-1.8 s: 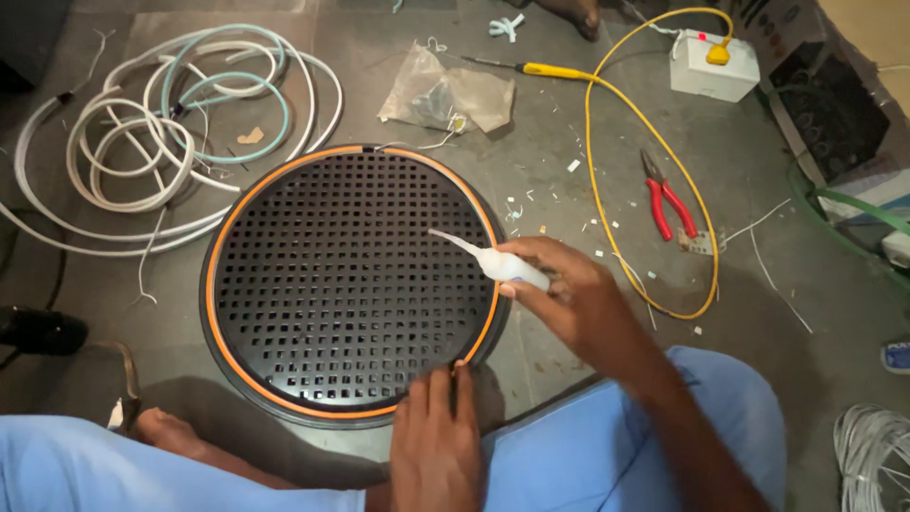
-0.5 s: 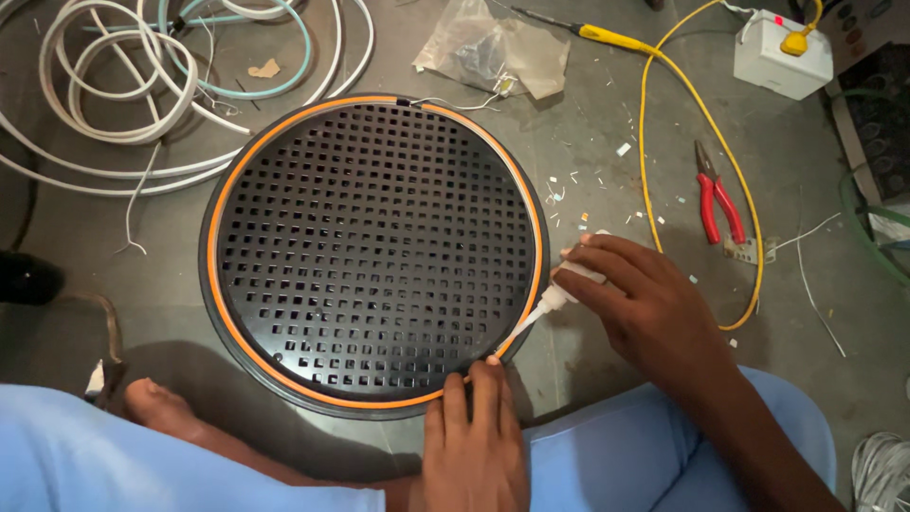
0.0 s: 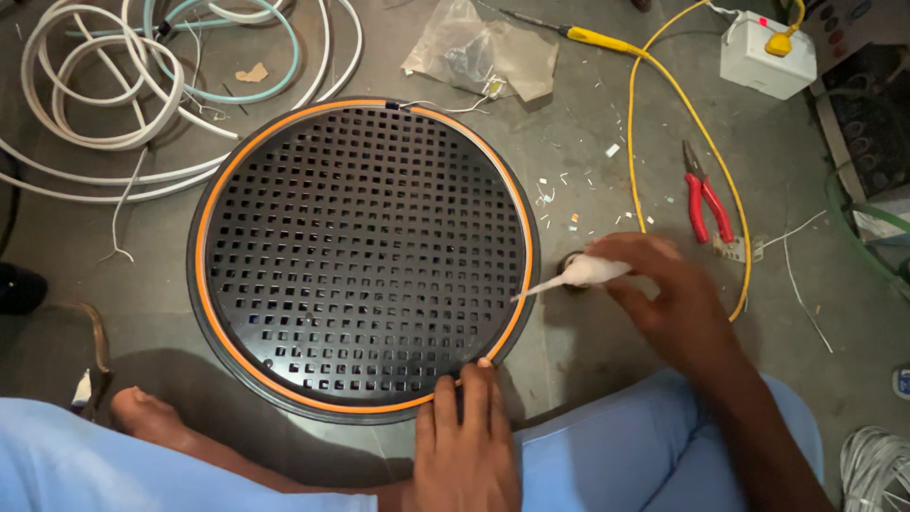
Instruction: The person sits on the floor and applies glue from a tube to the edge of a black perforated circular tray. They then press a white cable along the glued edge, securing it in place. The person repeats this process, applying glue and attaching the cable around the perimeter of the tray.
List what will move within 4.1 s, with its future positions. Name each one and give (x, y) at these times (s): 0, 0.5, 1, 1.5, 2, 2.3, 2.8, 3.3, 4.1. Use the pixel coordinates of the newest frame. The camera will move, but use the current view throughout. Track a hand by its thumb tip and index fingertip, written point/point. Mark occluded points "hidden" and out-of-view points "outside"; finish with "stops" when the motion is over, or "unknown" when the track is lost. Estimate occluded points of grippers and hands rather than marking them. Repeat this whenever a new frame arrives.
small white glue bottle with long nozzle: (590, 270) (598, 263) (606, 254) (611, 255) (614, 252) (613, 251) (617, 253) (634, 242) (635, 240)
left hand: (498, 419)/(476, 360) (496, 419)/(477, 361) (495, 424)/(475, 362) (485, 435)/(480, 364) (439, 444)/(461, 387) (437, 444)/(460, 386) (457, 434)/(465, 377) (521, 325)/(527, 299) (515, 324)/(537, 244)
right hand: (604, 290)/(593, 247) (600, 284)/(599, 244) (601, 276)/(602, 239) (603, 275)/(604, 239) (606, 273)/(607, 238) (605, 274)/(607, 238) (612, 271)/(614, 235) (628, 257)/(631, 224) (635, 258)/(636, 223)

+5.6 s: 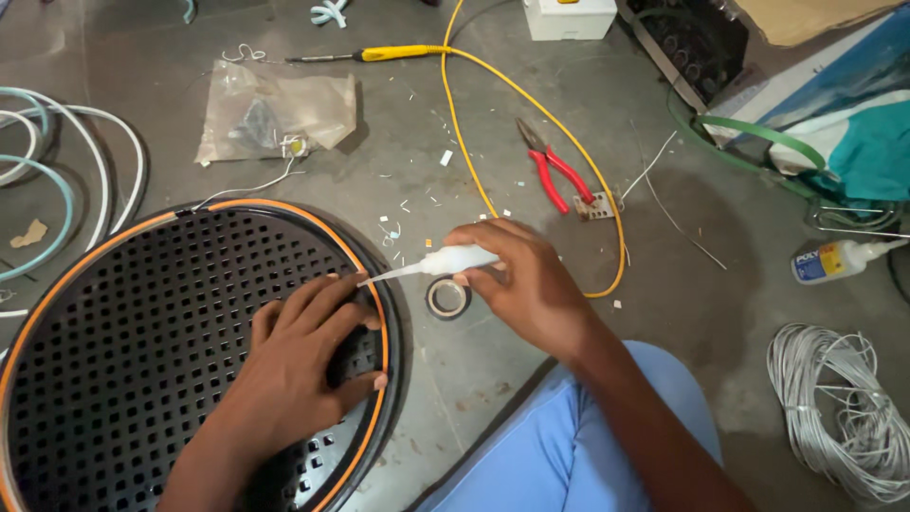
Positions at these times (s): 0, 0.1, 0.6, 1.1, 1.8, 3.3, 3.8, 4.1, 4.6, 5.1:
small white glue bottle with long nozzle: (455, 259) (456, 259) (450, 265) (429, 287) (405, 286) (471, 239) (472, 208) (458, 203) (447, 208) (447, 208)
left hand: (377, 385)/(375, 320) (375, 385)/(376, 321) (378, 388)/(372, 321) (380, 394)/(367, 318) (378, 395)/(364, 319) (379, 392)/(365, 308) (384, 393)/(371, 299) stops
right hand: (461, 278)/(451, 241) (462, 279)/(451, 242) (468, 276)/(451, 243) (463, 285)/(433, 262) (452, 282)/(405, 270) (482, 243)/(488, 209) (470, 212)/(493, 188) (461, 218)/(485, 197) (471, 253)/(491, 243) (386, 342)/(409, 326)

